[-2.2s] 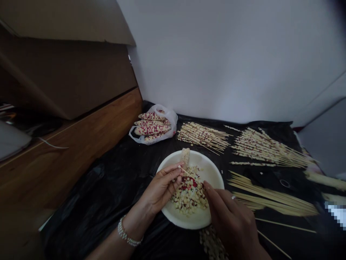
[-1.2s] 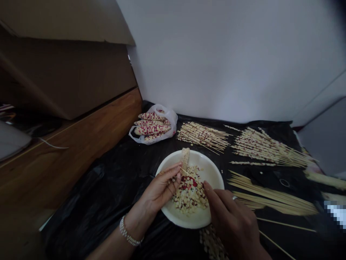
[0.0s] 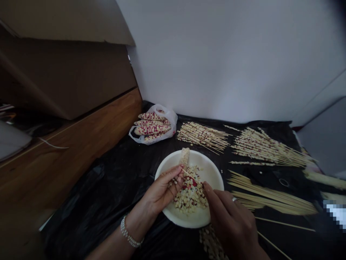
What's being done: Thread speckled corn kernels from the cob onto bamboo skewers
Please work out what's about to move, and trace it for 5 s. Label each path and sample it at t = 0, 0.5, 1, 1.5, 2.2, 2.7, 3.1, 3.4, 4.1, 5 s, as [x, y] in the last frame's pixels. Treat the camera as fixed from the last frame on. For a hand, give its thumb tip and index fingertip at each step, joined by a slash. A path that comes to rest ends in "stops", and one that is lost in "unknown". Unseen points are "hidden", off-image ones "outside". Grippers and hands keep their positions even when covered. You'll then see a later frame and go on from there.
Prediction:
handful of corn kernels: [174, 182] [181, 187] [183, 189] [179, 181] [175, 180] [175, 180] [175, 180] [175, 180] [175, 181] [179, 184]
left hand: [182, 169]/[182, 167] [189, 176]/[190, 175] [190, 182]/[193, 175] [182, 172]/[186, 166] [180, 170]/[184, 164] [181, 170]/[183, 164] [180, 168]/[183, 164] [181, 168]/[182, 165] [180, 168]/[182, 166] [186, 172]/[188, 172]

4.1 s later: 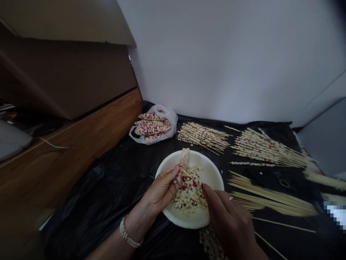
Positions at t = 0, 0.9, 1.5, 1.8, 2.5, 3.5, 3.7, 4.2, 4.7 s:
left hand: [181, 169]/[183, 166] [187, 172]/[188, 172] [187, 183]/[192, 172] [184, 174]/[188, 168] [178, 167]/[181, 163] [180, 168]/[182, 165] [179, 169]/[180, 165] [181, 171]/[181, 165] [183, 172]/[184, 169]

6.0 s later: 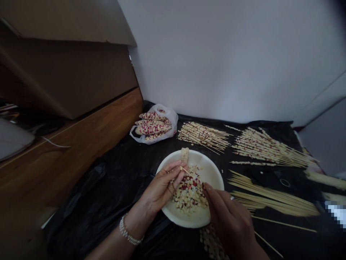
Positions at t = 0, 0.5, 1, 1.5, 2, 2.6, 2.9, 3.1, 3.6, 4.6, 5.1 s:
bamboo skewer with corn kernels: [202, 183] [201, 184] [201, 183] [201, 183] [201, 184] [201, 185] [201, 186] [206, 182] [202, 183] [174, 189] [176, 196]
handful of corn kernels: [172, 180] [172, 179] [172, 179] [173, 180] [173, 181] [177, 184] [181, 190] [179, 180] [176, 180] [166, 175] [168, 174]
left hand: [180, 170]/[180, 162] [177, 167]/[178, 160] [178, 169]/[177, 162] [178, 168]/[178, 163] [180, 171]/[179, 162] [186, 174]/[186, 171] [191, 179]/[192, 177] [183, 175]/[188, 167] [181, 170]/[183, 164] [159, 151]/[165, 169] [162, 147]/[162, 167]
right hand: [210, 198]/[206, 186] [211, 199]/[205, 187] [213, 199]/[205, 187] [215, 200]/[206, 188] [215, 201]/[205, 187] [213, 201]/[206, 188] [212, 201]/[206, 188] [215, 197]/[209, 185] [213, 199]/[207, 187] [191, 221]/[183, 222] unknown

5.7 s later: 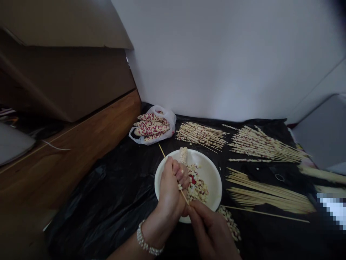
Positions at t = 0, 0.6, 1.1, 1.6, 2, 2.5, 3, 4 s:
bamboo skewer with corn kernels: [183, 195] [188, 195] [201, 183] [197, 173] [197, 176] [201, 194] [209, 186] [202, 179]
handful of corn kernels: [180, 179] [185, 182] [168, 171] [180, 176] [178, 176] [185, 183] [185, 192] [175, 178]
left hand: [174, 155]/[175, 173] [182, 162]/[185, 183] [162, 146]/[173, 159] [180, 157]/[188, 165] [170, 158]/[187, 156] [177, 160]/[200, 165] [196, 182]/[203, 177] [182, 167]/[184, 160]
right hand: [189, 214]/[186, 226] [195, 209]/[184, 205] [215, 194]/[210, 195] [199, 180]/[192, 165] [210, 186]/[200, 173] [196, 192]/[190, 181] [202, 183]/[198, 177] [214, 190]/[203, 175]

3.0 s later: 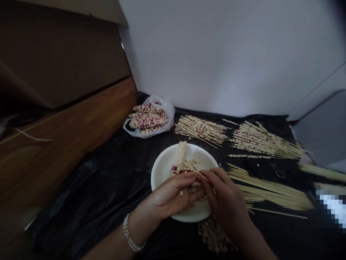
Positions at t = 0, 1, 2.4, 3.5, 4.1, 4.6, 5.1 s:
bamboo skewer with corn kernels: [211, 184] [203, 176] stops
handful of corn kernels: [185, 191] [173, 174] [174, 174] [174, 174] [177, 177] stops
left hand: [197, 179]/[205, 174] [182, 162]/[184, 155] [182, 162]/[183, 156] [185, 162]/[184, 159] [180, 162]/[182, 159] stops
right hand: [204, 180]/[199, 173] [216, 188]/[205, 172] [215, 188]/[205, 173] [213, 188]/[206, 176] stops

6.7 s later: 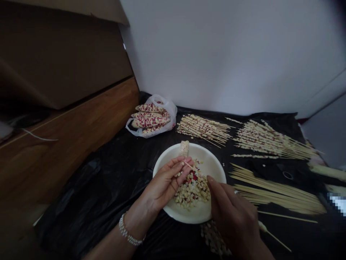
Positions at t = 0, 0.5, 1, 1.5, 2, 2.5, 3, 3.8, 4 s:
handful of corn kernels: [178, 174] [177, 175] [176, 175] [175, 176] [179, 178] [184, 188] [177, 177] stops
left hand: [184, 165]/[185, 157] [183, 164]/[182, 156] [182, 163]/[183, 157] [183, 164]/[182, 156] [186, 164]/[187, 161] [194, 174]/[194, 172] [186, 168]/[190, 160] [183, 165]/[185, 158] [183, 166]/[184, 158]

